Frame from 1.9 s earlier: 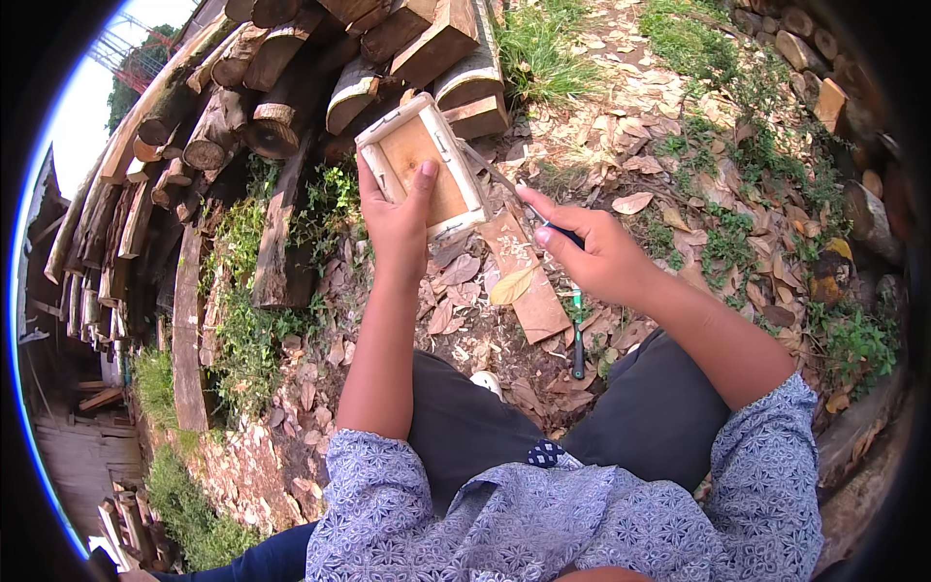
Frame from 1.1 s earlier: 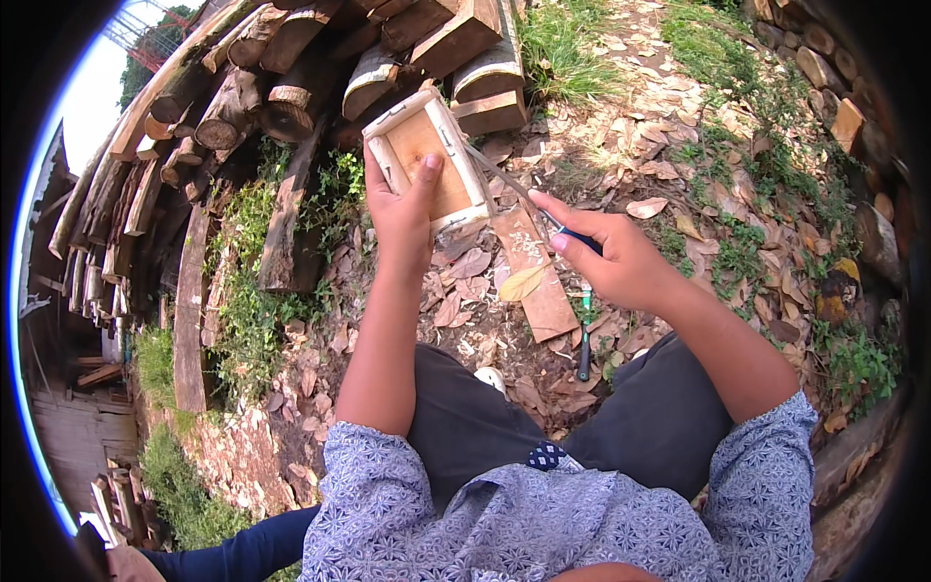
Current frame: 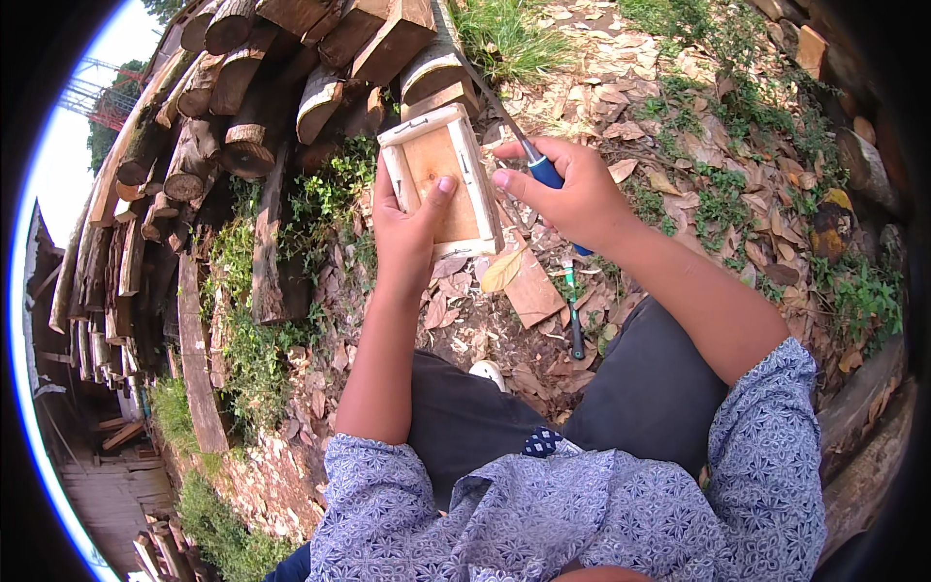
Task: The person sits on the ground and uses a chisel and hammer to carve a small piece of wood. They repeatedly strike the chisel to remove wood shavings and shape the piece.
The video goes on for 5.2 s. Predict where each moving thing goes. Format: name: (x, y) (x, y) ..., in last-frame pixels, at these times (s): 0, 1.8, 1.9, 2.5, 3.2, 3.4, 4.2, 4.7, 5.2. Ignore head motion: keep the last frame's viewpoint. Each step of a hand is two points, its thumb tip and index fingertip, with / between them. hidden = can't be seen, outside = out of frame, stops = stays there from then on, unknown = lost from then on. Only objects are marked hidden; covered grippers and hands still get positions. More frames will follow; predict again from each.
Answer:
small square wooden box: (439, 182) (512, 208) (516, 214) (509, 220) (508, 252) (506, 290) (514, 293) (524, 298) (538, 299)
blue-handled chisel: (524, 143) (533, 145) (551, 134) (636, 142) (583, 167) (573, 177) (618, 197) (648, 208) (680, 232)
left hand: (450, 176)/(416, 141) (537, 213)/(488, 189) (537, 216)/(494, 196) (493, 193)/(532, 199) (507, 242)/(512, 247) (517, 281)/(514, 286) (519, 281)/(500, 297) (534, 315)/(513, 300) (548, 317)/(529, 294)
right hand: (500, 176)/(502, 158) (534, 161)/(541, 166) (546, 146)/(551, 153) (622, 163)/(619, 155) (580, 180)/(568, 152) (569, 187)/(557, 162) (615, 205)/(598, 187) (624, 187)/(609, 174) (686, 252)/(675, 232)

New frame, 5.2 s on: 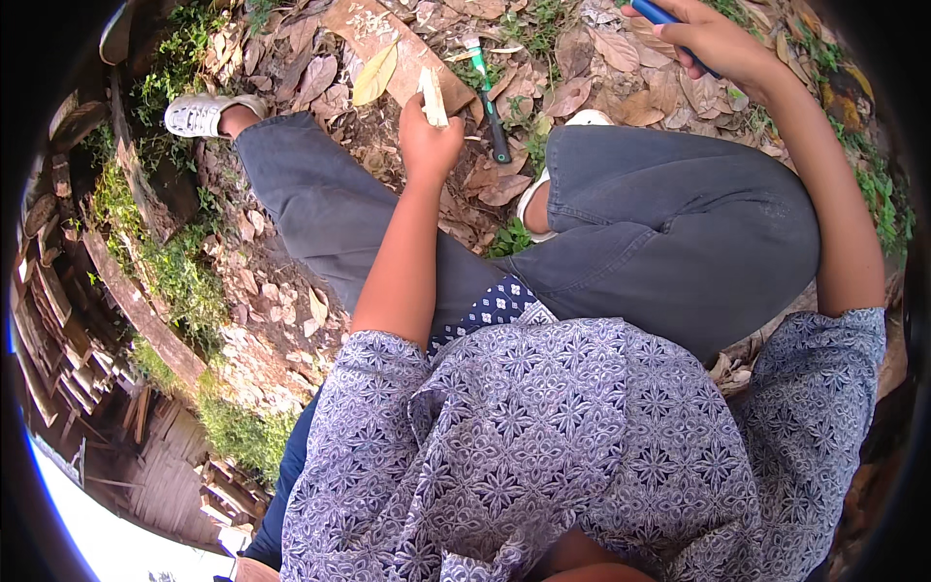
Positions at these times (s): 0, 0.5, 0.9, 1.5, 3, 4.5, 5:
blue-handled chisel: (649, 10) (506, 100) (489, 111) (463, 110) (464, 88) (456, 106) (480, 103)
left hand: (452, 119)/(421, 94) (470, 120)/(429, 90) (462, 120)/(423, 92) (450, 118)/(413, 94) (462, 117)/(424, 90) (441, 117)/(406, 96) (444, 112)/(413, 85)
right hand: (662, 40)/(640, 9) (535, 112)/(506, 86) (505, 120)/(485, 103) (473, 126)/(462, 106) (466, 95)/(460, 81) (464, 114)/(458, 107) (488, 110)/(482, 99)

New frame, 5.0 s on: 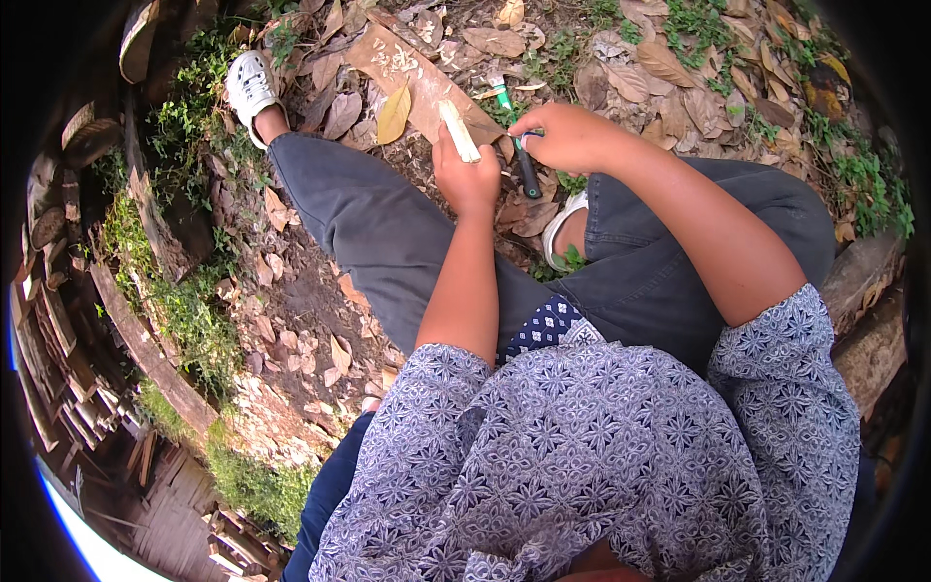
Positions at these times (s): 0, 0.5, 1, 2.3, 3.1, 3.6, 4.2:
blue-handled chisel: (518, 135) (505, 133) (509, 110) (507, 124) (511, 125) (523, 115) (513, 126)
right hand: (528, 141)/(517, 132) (514, 134)/(503, 130) (522, 120)/(507, 104) (518, 136)/(503, 115) (519, 133)/(510, 122) (529, 123)/(522, 117) (522, 134)/(514, 125)

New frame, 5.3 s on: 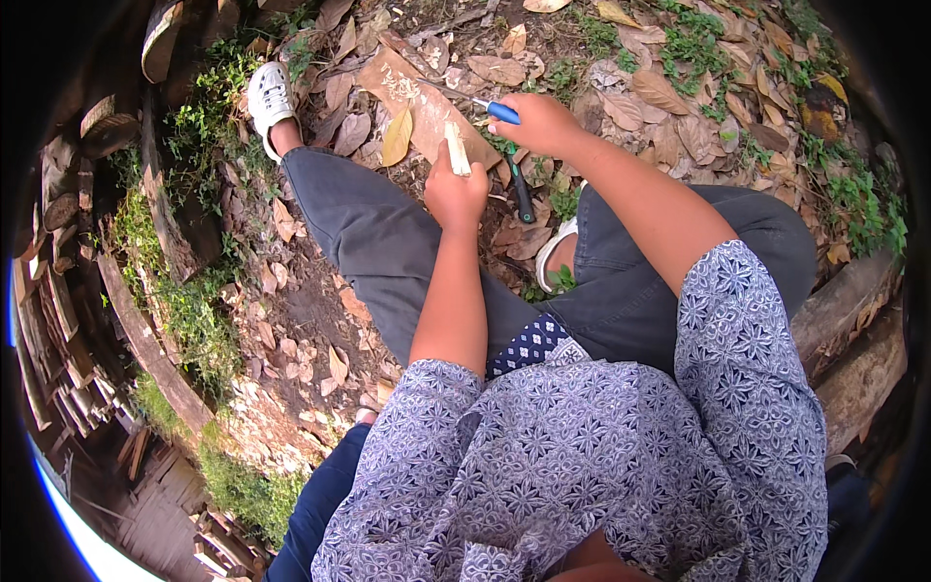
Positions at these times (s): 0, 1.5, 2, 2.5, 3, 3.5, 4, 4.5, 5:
small square wooden box: (457, 148) (463, 138) (431, 147) (421, 152) (436, 152) (451, 152) (458, 140) stops
blue-handled chisel: (482, 103) (447, 103) (492, 104) (516, 134) (516, 152) (505, 146) (498, 181) (504, 181) (493, 171)
left hand: (470, 165)/(446, 138) (477, 149)/(454, 132) (431, 148)/(423, 136) (433, 167)/(421, 159) (454, 177)/(439, 164) (473, 180)/(455, 163) (480, 162)/(455, 148) stops
right hand: (491, 130)/(504, 121) (474, 127)/(470, 115) (500, 129)/(505, 132) (513, 138)/(519, 149) (516, 157)/(514, 149) (506, 168)/(509, 147) (501, 197)/(495, 168) (507, 197)/(503, 171) (493, 184)/(488, 160)

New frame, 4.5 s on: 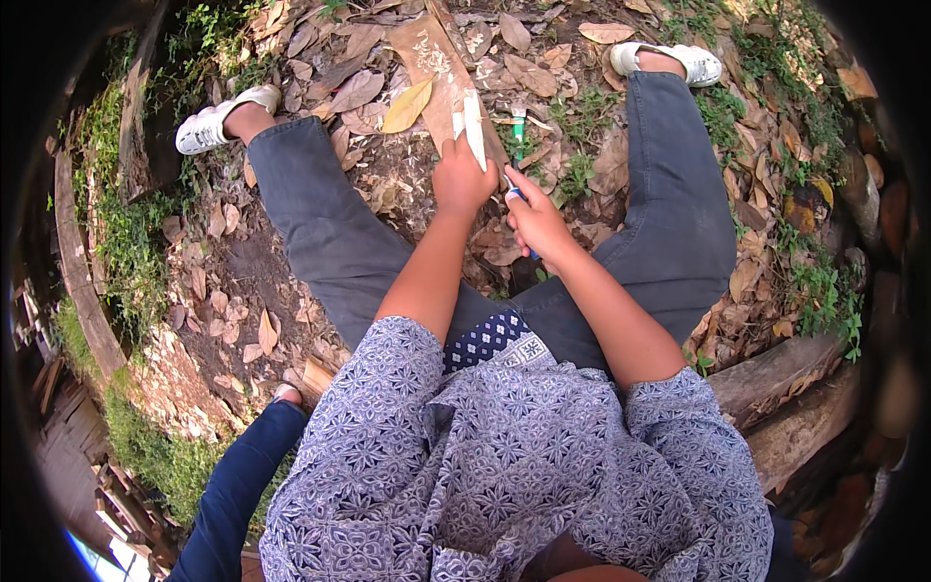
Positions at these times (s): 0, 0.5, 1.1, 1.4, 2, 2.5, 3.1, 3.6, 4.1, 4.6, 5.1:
small square wooden box: (473, 129) (471, 127) (468, 114) (458, 124) (467, 152) stops
blue-handled chisel: (509, 182) (503, 168) (530, 141) (542, 105) (556, 150) (551, 88) (526, 74) (510, 83) (516, 90) (512, 101) (517, 102)
left hand: (487, 161)/(464, 132) (490, 158)/(462, 133) (474, 148)/(454, 123) (461, 159)/(447, 131) (463, 151)/(470, 121) (458, 149)/(443, 127) (461, 149)/(444, 131) (465, 149)/(447, 133) stops
right hand: (509, 198)/(508, 172) (500, 181)/(499, 157) (533, 115)/(541, 106) (531, 116)/(536, 107) (565, 168)/(570, 145) (534, 54)/(529, 56) (510, 47)/(510, 72) (498, 55)/(500, 80) (513, 47)/(511, 63) (495, 72)/(498, 93) (505, 67)/(504, 88)

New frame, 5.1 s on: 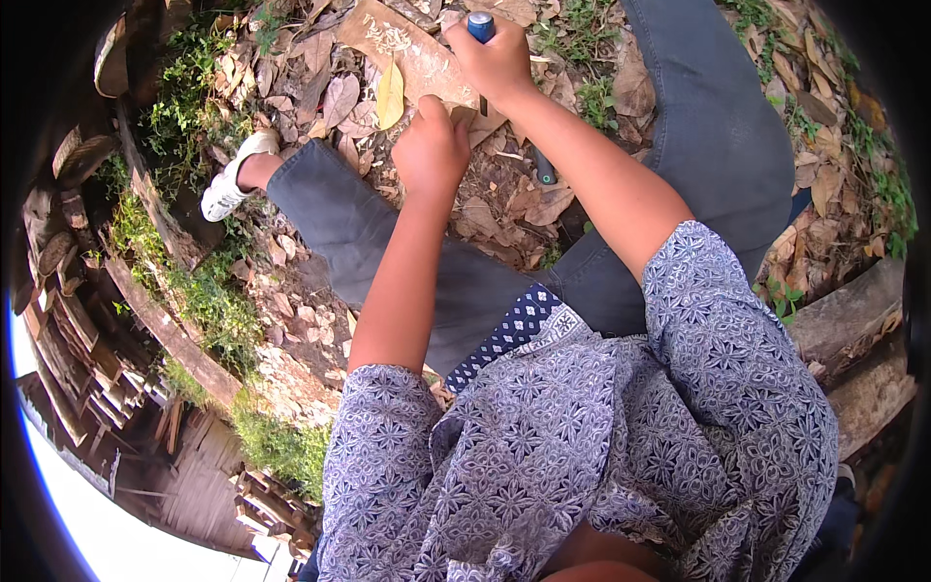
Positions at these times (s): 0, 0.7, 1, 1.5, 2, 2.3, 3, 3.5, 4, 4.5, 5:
blue-handled chisel: (482, 58) (466, 45) (479, 56) (466, 33) (461, 39) (472, 26) (473, 47) (468, 33) (470, 25) (462, 32) (464, 42)
right hand: (445, 29)/(461, 49) (432, 13)/(447, 35) outside/(463, 20) outside/(445, 15) (427, 19)/(443, 39) (433, 2)/(450, 24) (439, 13)/(453, 37) (433, 1)/(448, 27) stops

